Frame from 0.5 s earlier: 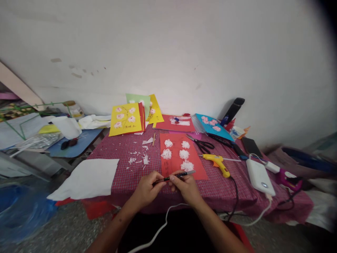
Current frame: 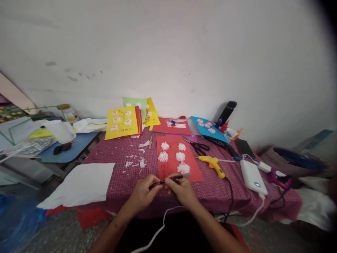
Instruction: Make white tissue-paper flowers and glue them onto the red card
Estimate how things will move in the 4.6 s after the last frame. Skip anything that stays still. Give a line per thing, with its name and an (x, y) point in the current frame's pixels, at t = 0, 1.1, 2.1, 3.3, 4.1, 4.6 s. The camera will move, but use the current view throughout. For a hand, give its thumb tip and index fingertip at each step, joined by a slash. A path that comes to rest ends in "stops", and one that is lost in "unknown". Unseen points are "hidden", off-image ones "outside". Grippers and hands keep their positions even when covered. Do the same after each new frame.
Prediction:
black pen: (170, 180) (169, 180) (169, 180) (173, 178) (176, 177) (179, 175)
right hand: (166, 179)/(166, 182) (165, 179)/(165, 184) (171, 180)/(168, 178) (174, 175)/(172, 181) (177, 174)/(175, 178) (179, 172)/(177, 178)

